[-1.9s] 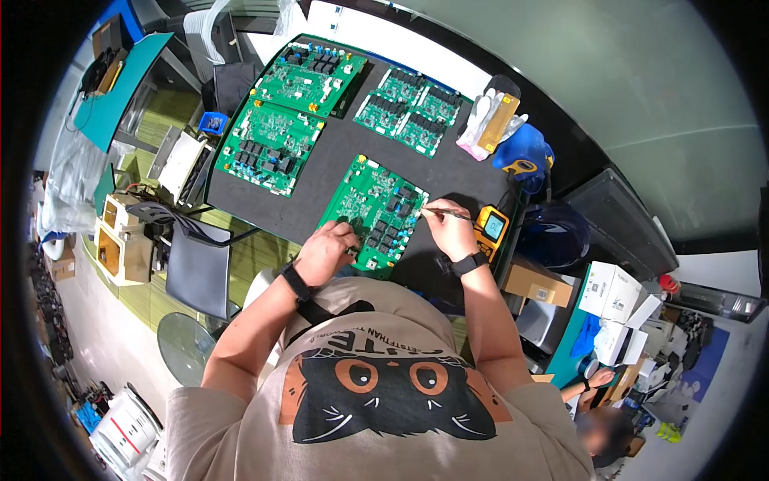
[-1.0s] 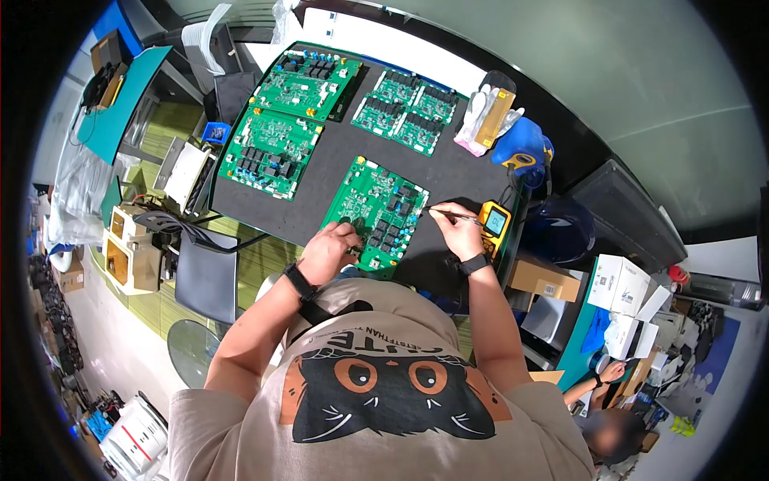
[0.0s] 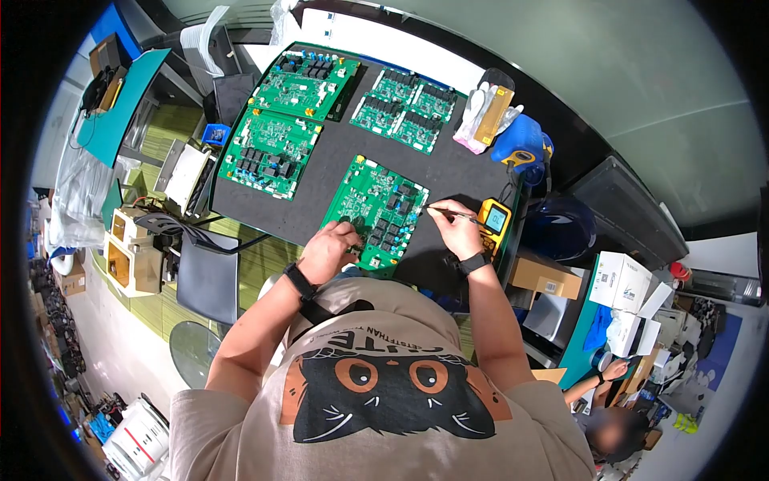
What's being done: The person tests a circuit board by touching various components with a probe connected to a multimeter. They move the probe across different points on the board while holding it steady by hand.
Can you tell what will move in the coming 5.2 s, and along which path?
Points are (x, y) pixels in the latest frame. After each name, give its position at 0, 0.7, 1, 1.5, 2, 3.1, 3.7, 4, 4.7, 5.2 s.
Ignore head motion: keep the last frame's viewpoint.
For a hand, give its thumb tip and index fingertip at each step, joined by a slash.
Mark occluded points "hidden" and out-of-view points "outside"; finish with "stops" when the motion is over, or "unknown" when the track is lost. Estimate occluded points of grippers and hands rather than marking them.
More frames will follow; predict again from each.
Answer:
black tweezer-like probe: (454, 213) (454, 213) (453, 210) (451, 196) (452, 207) (457, 213) (459, 218) (456, 217) (456, 214) (462, 216)
left hand: (351, 261)/(359, 246) (350, 260)/(359, 246) (350, 260)/(359, 246) (359, 258)/(366, 239) (408, 236)/(416, 209) (386, 250)/(391, 222) (384, 253)/(389, 227) stops
right hand: (430, 210)/(431, 207) (429, 210)/(431, 208) (429, 210)/(431, 208) (429, 204)/(432, 204) (430, 210)/(431, 207) (435, 210)/(436, 208) (440, 211)/(441, 206) (437, 211)/(437, 205) (436, 212)/(437, 206) (445, 210)/(447, 204)

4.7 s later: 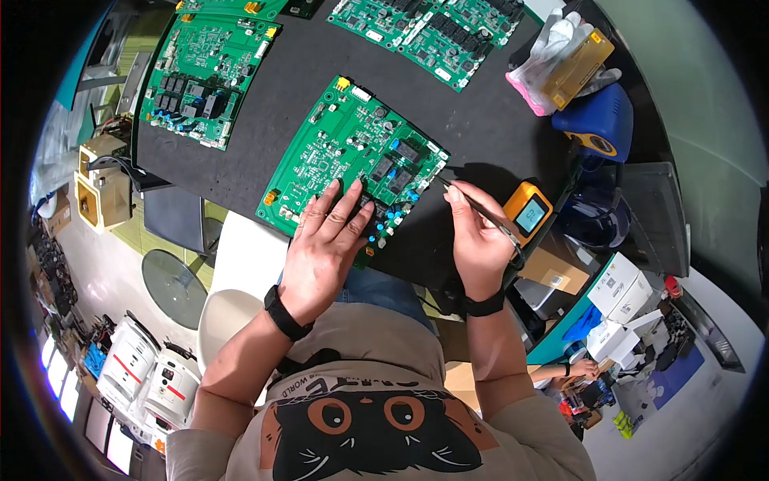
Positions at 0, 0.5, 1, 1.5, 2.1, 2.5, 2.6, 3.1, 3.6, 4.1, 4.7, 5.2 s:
black tweezer-like probe: (482, 210) (490, 219) (482, 220) (482, 221) (484, 219) (484, 216) (484, 216) (486, 218) (485, 218) (485, 219) (486, 218) (494, 221)
right hand: (450, 198)/(454, 188) (465, 199)/(472, 191) (453, 200)/(457, 191) (453, 201)/(457, 192) (457, 197)/(461, 190) (454, 197)/(459, 188) (453, 197)/(458, 188) (456, 196)/(461, 187) (455, 197)/(460, 189) (455, 197)/(460, 188) (455, 196)/(460, 187) (464, 199)/(469, 192)

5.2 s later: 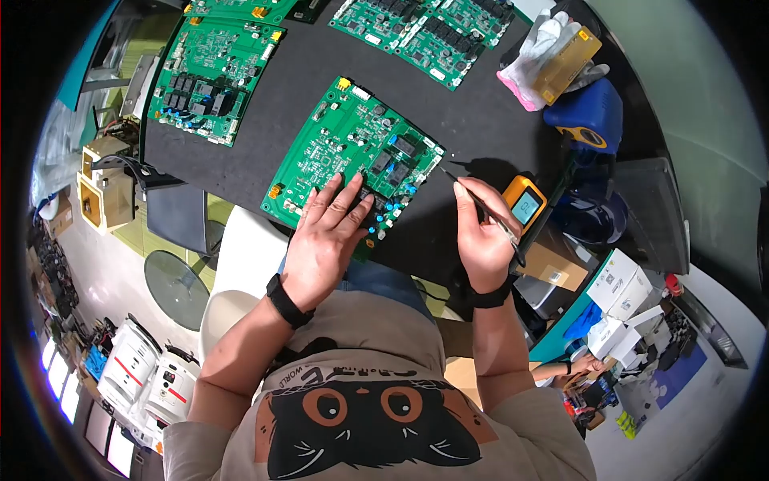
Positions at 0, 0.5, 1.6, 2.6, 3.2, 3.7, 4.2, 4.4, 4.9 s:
black tweezer-like probe: (488, 210) (486, 198) (487, 197) (483, 215) (492, 198) (511, 195) (490, 208) (498, 217) (499, 263)
large green circuit board: (352, 161) (352, 161) (352, 161) (352, 161) (352, 161) (361, 167) (356, 167) (349, 171) (342, 177)
right hand: (459, 190)/(464, 183) (455, 184)/(460, 176) (462, 181)/(461, 176) (458, 190)/(466, 180) (466, 171)/(470, 162) (490, 176)/(493, 171) (460, 189)/(469, 184) (472, 194)/(479, 189) (483, 241)/(491, 235)

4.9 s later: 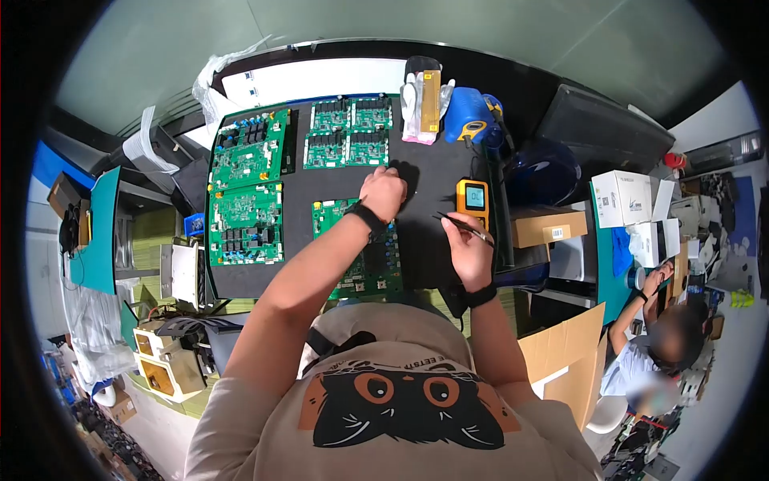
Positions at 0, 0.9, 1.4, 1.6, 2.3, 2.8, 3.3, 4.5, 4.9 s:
black tweezer-like probe: (465, 227) (482, 240) (471, 237) (456, 224) (428, 208) stops
left hand: (398, 201)/(400, 196) (410, 192)/(409, 189) (376, 211)/(378, 207) (300, 291)/(298, 288) (313, 305)/(310, 292) (344, 288)/(345, 273) stops
right hand: (445, 221)/(449, 217) (459, 231)/(462, 225) (446, 231)/(449, 224) (433, 221)/(437, 216) (403, 211)/(404, 209) stops

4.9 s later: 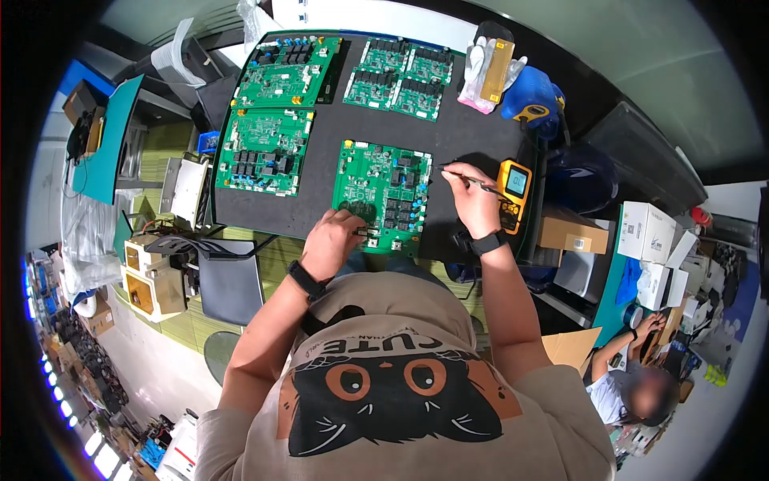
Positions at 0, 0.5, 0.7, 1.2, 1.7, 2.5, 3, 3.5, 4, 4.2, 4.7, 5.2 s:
black tweezer-like probe: (471, 180) (470, 178) (468, 177) (470, 178) (469, 180) (459, 184) (457, 189) (446, 199) (432, 208) (430, 207) (412, 224) (408, 211)
left hand: (358, 241)/(361, 227) (359, 241)/(362, 226) (359, 241)/(362, 226) (358, 241)/(362, 228) (359, 241)/(362, 227) (395, 236)/(410, 200) (391, 232)/(405, 200) (342, 237)/(347, 211) (335, 246)/(342, 225) (337, 249)/(344, 225) stops
right hand: (445, 174)/(447, 171) (444, 173)/(446, 171) (443, 172)/(445, 170) (444, 172)/(445, 171) (442, 176)/(443, 173) (435, 180)/(438, 177) (432, 186)/(433, 180) (420, 199)/(422, 192) (407, 209)/(411, 201) (404, 210)/(409, 203) (386, 224)/(387, 218) (386, 217)/(387, 211)

